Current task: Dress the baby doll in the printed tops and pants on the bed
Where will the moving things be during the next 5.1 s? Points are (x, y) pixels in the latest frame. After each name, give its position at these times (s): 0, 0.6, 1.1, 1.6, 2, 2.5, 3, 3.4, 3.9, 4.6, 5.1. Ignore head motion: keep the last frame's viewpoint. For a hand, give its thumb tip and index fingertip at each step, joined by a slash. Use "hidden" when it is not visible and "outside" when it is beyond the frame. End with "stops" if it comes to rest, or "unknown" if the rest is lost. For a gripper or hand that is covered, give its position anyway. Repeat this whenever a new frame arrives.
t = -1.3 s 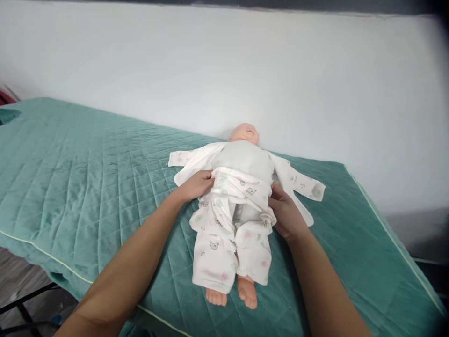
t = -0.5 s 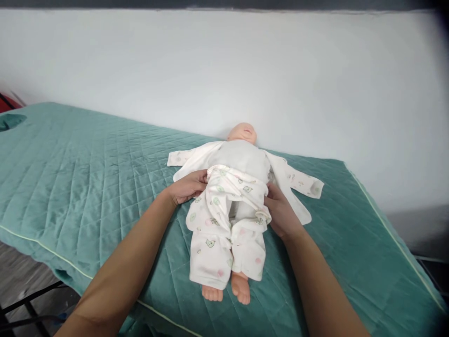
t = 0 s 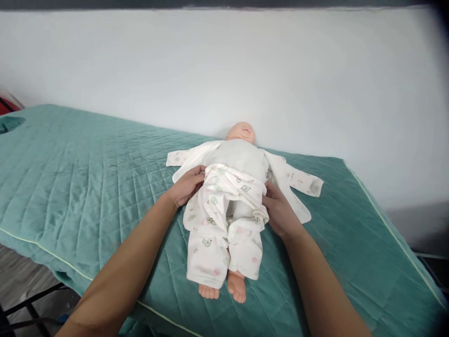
white printed baby pants: (227, 218) (229, 220) (231, 220) (229, 221) (230, 222) (233, 223) (232, 223) (230, 224) (229, 228) (231, 219) (232, 222)
left hand: (213, 177)/(211, 173) (210, 191)/(211, 175) (210, 189)/(211, 178) (208, 177)/(204, 172) (214, 183)/(216, 179) (219, 179)/(220, 169) (206, 179)/(212, 170) (215, 174)/(218, 168) (222, 181)/(217, 179) (225, 153)/(221, 156) (224, 164)/(221, 165)
right hand: (251, 192)/(256, 189) (254, 192)/(260, 190) (256, 192)/(261, 190) (259, 196)/(261, 190) (252, 190)/(258, 187) (257, 188)/(261, 182) (261, 184)/(263, 184) (258, 187)/(261, 183) (249, 191)/(256, 194) (253, 157)/(257, 165) (251, 165)/(256, 172)

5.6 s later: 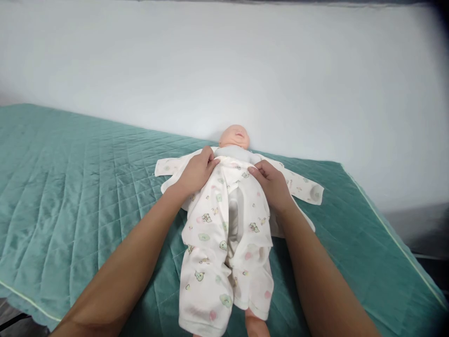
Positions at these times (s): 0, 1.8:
white printed baby pants: (228, 234) (233, 217)
left hand: (218, 159)/(212, 162) (215, 163)/(223, 152)
right hand: (250, 168)/(255, 177) (251, 162)/(241, 155)

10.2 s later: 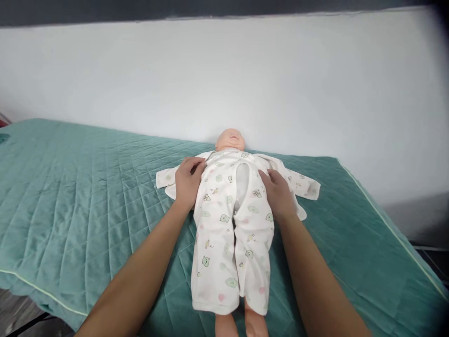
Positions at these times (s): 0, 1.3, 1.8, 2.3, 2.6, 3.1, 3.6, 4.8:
white printed baby pants: (234, 225) (234, 222) (234, 221) (234, 219) (235, 220) (236, 219) (234, 224) (231, 211)
left hand: (204, 163)/(207, 162) (213, 163)/(210, 165) (209, 155)/(206, 159) (215, 157)/(216, 157) (223, 154)/(220, 157) (219, 152)/(217, 154) (212, 158)/(221, 155) (202, 178)/(206, 164)
right hand: (260, 171)/(259, 174) (247, 162)/(249, 170) (250, 157)/(246, 162) (248, 161)/(249, 170) (250, 158)/(251, 169) (248, 152)/(255, 160) (250, 159)/(244, 157) (262, 206)/(263, 190)

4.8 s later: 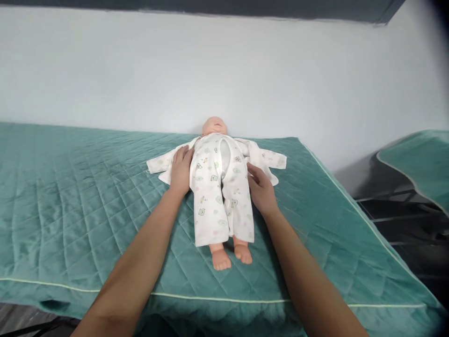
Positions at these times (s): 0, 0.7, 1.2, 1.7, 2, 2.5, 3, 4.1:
left hand: (193, 161)/(195, 149) (194, 172)/(189, 185) (194, 173)/(189, 186) (194, 174)/(194, 177) stops
right hand: (246, 175)/(246, 164) (227, 234)/(223, 233) (229, 251)/(223, 252) (226, 254)/(223, 257) (225, 266)/(222, 269) (253, 248)/(252, 231) (265, 255)/(258, 254) (252, 258)/(252, 242)

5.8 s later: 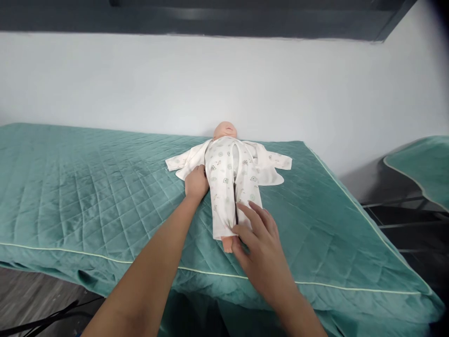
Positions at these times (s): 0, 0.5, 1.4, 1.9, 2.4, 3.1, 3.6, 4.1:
left hand: (208, 171)/(206, 173) (205, 170)/(208, 165) (203, 172)/(205, 171) (203, 170)/(205, 171) (212, 192)/(215, 186) (229, 190)/(231, 182) (219, 181)/(225, 179) (211, 187)/(216, 184)
right hand: (237, 233)/(234, 236) (249, 236)/(246, 228) (246, 145)/(245, 140) (249, 152)/(245, 145) (253, 182)/(248, 177) (245, 185)/(241, 181) (243, 185)/(237, 181) (242, 190)/(235, 186)

